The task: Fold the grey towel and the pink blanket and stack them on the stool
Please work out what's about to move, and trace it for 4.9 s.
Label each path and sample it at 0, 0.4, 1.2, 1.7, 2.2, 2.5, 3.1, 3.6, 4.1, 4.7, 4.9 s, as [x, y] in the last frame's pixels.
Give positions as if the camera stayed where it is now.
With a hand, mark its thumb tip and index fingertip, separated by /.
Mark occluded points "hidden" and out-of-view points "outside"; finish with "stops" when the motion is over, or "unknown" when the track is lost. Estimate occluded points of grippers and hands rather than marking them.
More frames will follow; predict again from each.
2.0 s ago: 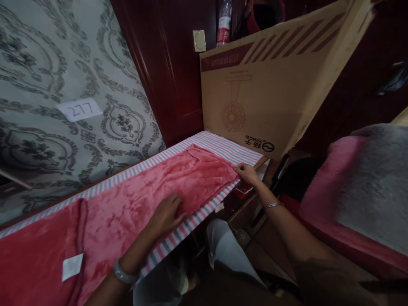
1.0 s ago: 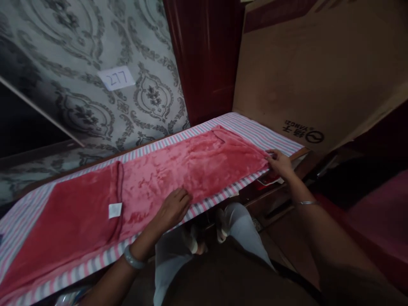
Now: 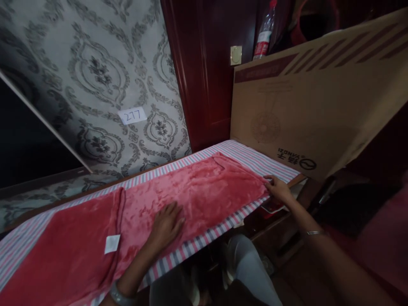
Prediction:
pink fleece blanket: [153, 212] [158, 202] [167, 196] [171, 193] [171, 194] [171, 195] [171, 192] [172, 194] [171, 189] [162, 199] [161, 204]
left hand: [181, 218]/[183, 206] [233, 190]/[241, 186] [238, 177]/[240, 176] [237, 176]/[239, 175] [237, 176]/[239, 175] [236, 173]/[236, 170] [236, 173]/[233, 167] [237, 174]/[233, 168] [236, 175]/[233, 167] [240, 179]/[241, 171] [218, 170]/[222, 167]
right hand: [264, 183]/[262, 178] [264, 182]/[262, 176] [218, 152]/[214, 152] [222, 145]/[225, 148] [219, 148]/[218, 146] [220, 149]/[218, 148] [226, 156]/[229, 156] [228, 156]/[227, 155] unknown

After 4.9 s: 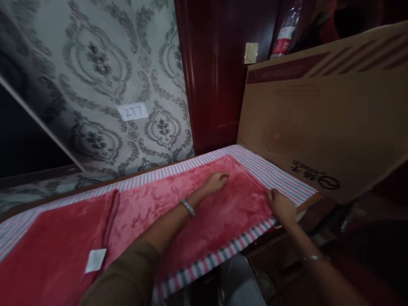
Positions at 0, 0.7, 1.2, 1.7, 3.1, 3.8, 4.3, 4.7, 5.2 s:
pink fleece blanket: [156, 212] [167, 212] [166, 203] [161, 205] [155, 226] [153, 226] [151, 228] [162, 221] [162, 227]
left hand: [223, 180]/[227, 176] [183, 172]/[180, 174] [211, 186]/[210, 175] [228, 207]/[230, 192] [172, 209]/[169, 195] [164, 219]/[161, 204] [142, 194]/[143, 192] [153, 182]/[153, 188] [155, 180]/[154, 185]
right hand: [266, 191]/[269, 196] [268, 190]/[270, 194] [270, 184]/[268, 194] [268, 189]/[270, 192] [268, 191]/[272, 192] [267, 192]/[269, 194] unknown

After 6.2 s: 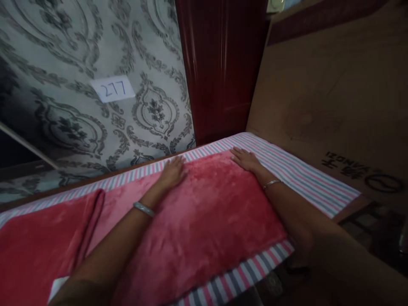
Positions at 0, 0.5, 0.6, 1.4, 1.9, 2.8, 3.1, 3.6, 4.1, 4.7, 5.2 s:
pink fleece blanket: [159, 225] [163, 216] [162, 216] [166, 210] [164, 212] [158, 214] [158, 207] [169, 200] [174, 197] [152, 223] [142, 236]
left hand: [184, 171]/[183, 161] [197, 174]/[193, 164] [197, 174]/[194, 162] [197, 175]/[195, 164] [196, 176]/[195, 164] [199, 170]/[194, 163] [247, 183]/[249, 170] [249, 164]/[245, 154] unknown
right hand: [231, 157]/[229, 150] [239, 152]/[239, 149] [241, 151]/[241, 153] unknown

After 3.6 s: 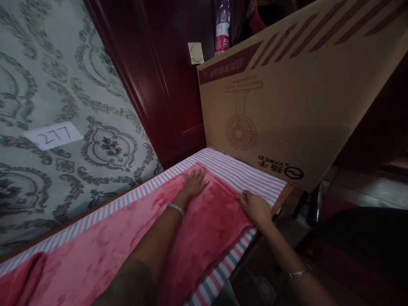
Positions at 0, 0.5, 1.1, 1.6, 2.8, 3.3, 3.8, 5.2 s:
pink fleece blanket: [131, 242] [135, 238] [109, 279] [97, 302] [106, 300] [99, 305] outside outside
right hand: [238, 195]/[241, 197] [239, 196]/[241, 198] [240, 197]/[243, 199] [241, 198]/[246, 198] [182, 290]/[172, 263] outside/[151, 279] outside outside

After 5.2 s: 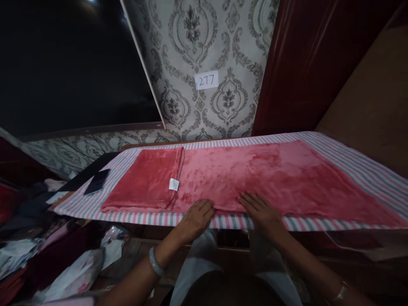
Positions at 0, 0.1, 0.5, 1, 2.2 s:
left hand: [210, 215]/[215, 211] [212, 213]/[217, 209] [227, 202]/[231, 201] [227, 203]/[240, 198] [287, 216]/[300, 200]
right hand: [252, 211]/[235, 197] [252, 210]/[235, 197] [261, 202]/[246, 185] [281, 205]/[264, 189] [347, 177]/[345, 180]

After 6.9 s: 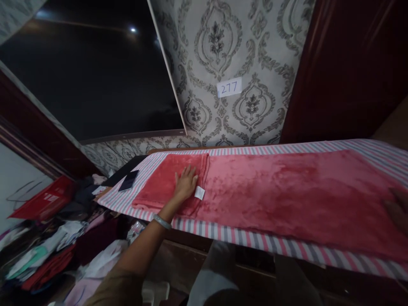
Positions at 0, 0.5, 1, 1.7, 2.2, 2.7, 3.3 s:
pink fleece blanket: [236, 187] [232, 187] [232, 186] [225, 188] [207, 189] [210, 187] [207, 185]
left hand: [196, 176]/[196, 168] [210, 176]/[208, 168] [209, 175]/[208, 167] [213, 165]/[214, 162] [236, 165]/[228, 161] [249, 163]/[241, 150] [229, 164]/[224, 161]

